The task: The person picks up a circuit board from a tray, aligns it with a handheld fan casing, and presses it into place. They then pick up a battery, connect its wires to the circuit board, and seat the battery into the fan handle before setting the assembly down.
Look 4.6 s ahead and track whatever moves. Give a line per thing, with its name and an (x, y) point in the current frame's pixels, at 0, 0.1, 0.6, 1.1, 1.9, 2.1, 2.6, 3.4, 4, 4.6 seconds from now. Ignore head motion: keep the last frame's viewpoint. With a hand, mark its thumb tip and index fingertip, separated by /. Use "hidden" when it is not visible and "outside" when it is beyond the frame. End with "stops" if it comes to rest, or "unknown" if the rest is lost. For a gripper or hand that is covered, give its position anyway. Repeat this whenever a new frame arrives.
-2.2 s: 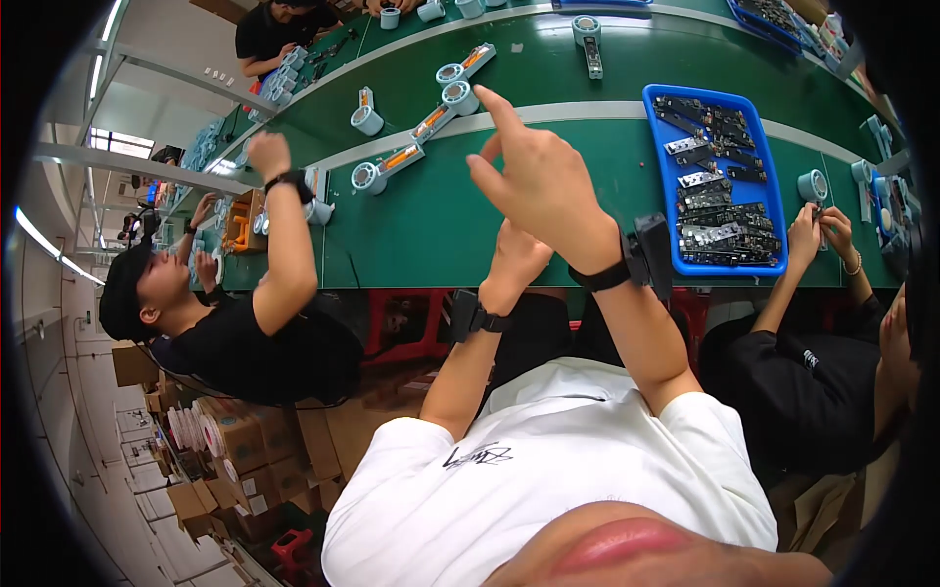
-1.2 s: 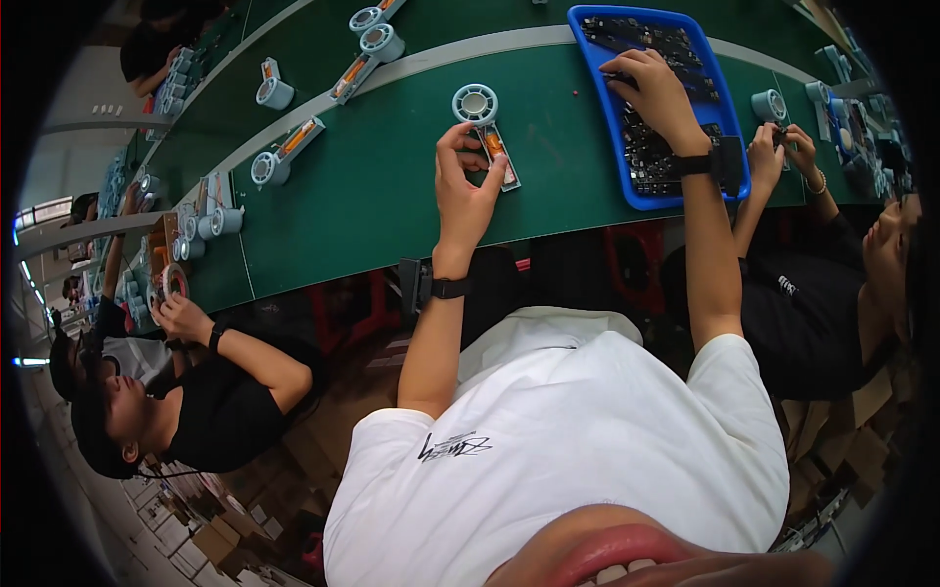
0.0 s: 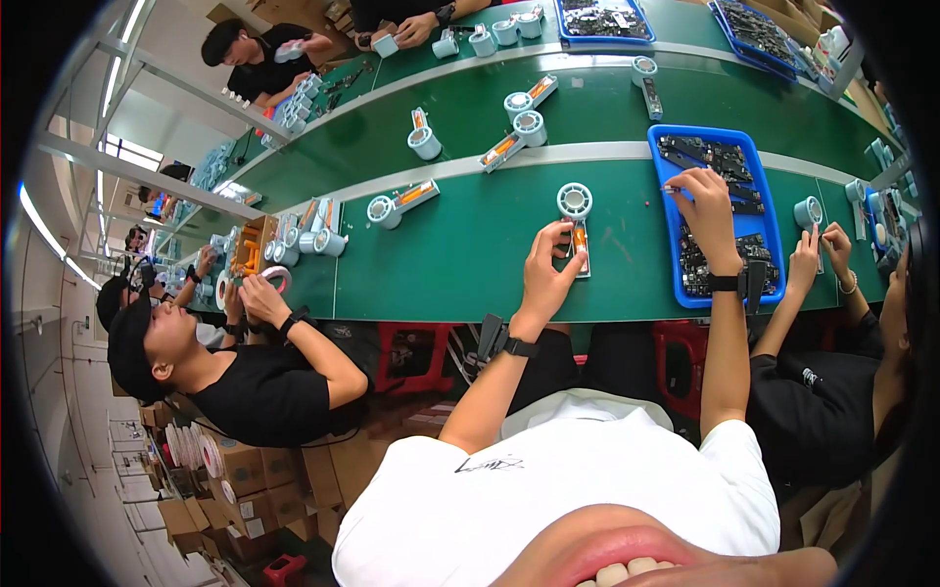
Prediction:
small black circuit board: (680, 191) (678, 189) (556, 262) (536, 264) (397, 105) (502, 213) (529, 267) (530, 271) (544, 266) (541, 270)
light blue fan casing with orange battery: (517, 139) (517, 139) (517, 139) (517, 139) (517, 139) (517, 139) (517, 139) (517, 139) (590, 162) (481, 188)
left hand: (585, 257)/(567, 225) (586, 257)/(568, 223) (567, 269)/(553, 237) (546, 257)/(537, 235) (405, 105)/(376, 92) (509, 215)/(506, 192) (555, 257)/(549, 245) (557, 267)/(549, 257) (575, 259)/(558, 238) (564, 262)/(552, 248)
right hand: (675, 192)/(674, 184) (667, 189)/(668, 182) (552, 275)/(558, 256) (568, 262)/(592, 224) (570, 291)/(584, 251) (573, 287)/(587, 250) (555, 289)/(567, 269) (566, 272)/(560, 256) (600, 128)/(603, 126) (496, 213)/(474, 207)

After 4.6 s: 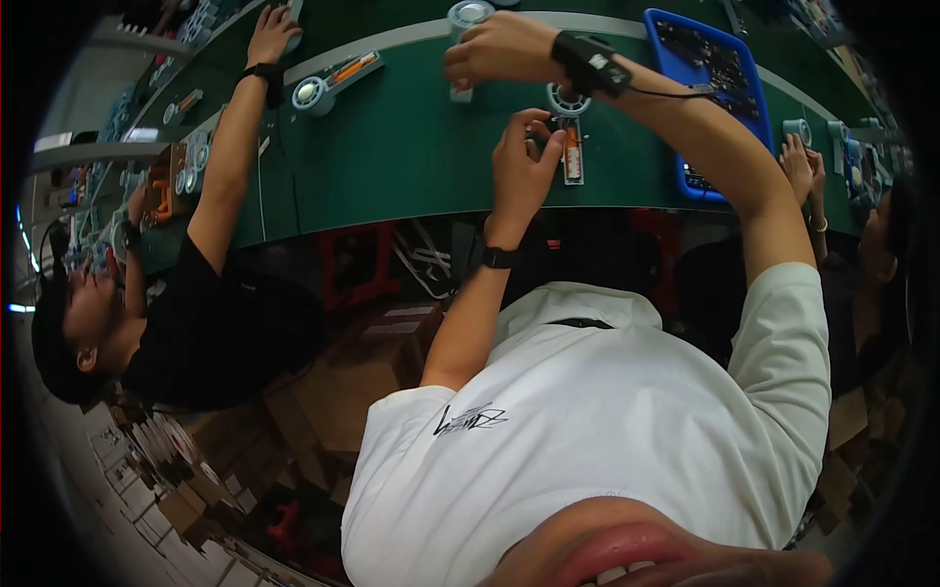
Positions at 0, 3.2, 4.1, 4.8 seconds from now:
light blue fan casing with orange battery: (466, 44) (454, 101) stops
right hand: (471, 78)/(443, 72) outside outside (603, 6)/outside

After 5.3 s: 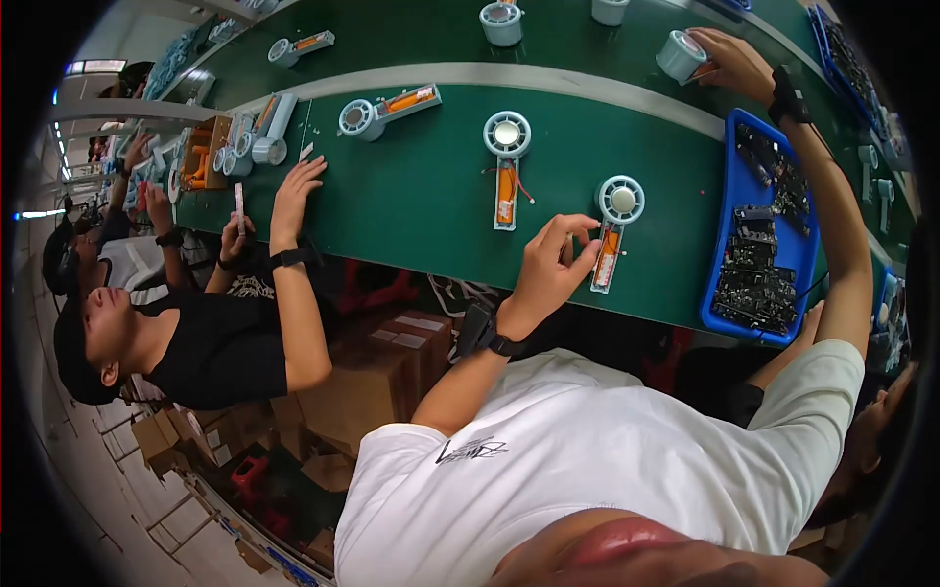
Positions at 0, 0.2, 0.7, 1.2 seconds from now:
right hand: (703, 77)/(687, 37) (706, 72)/(692, 38) (721, 57)/(717, 46) (717, 80)/(711, 47)

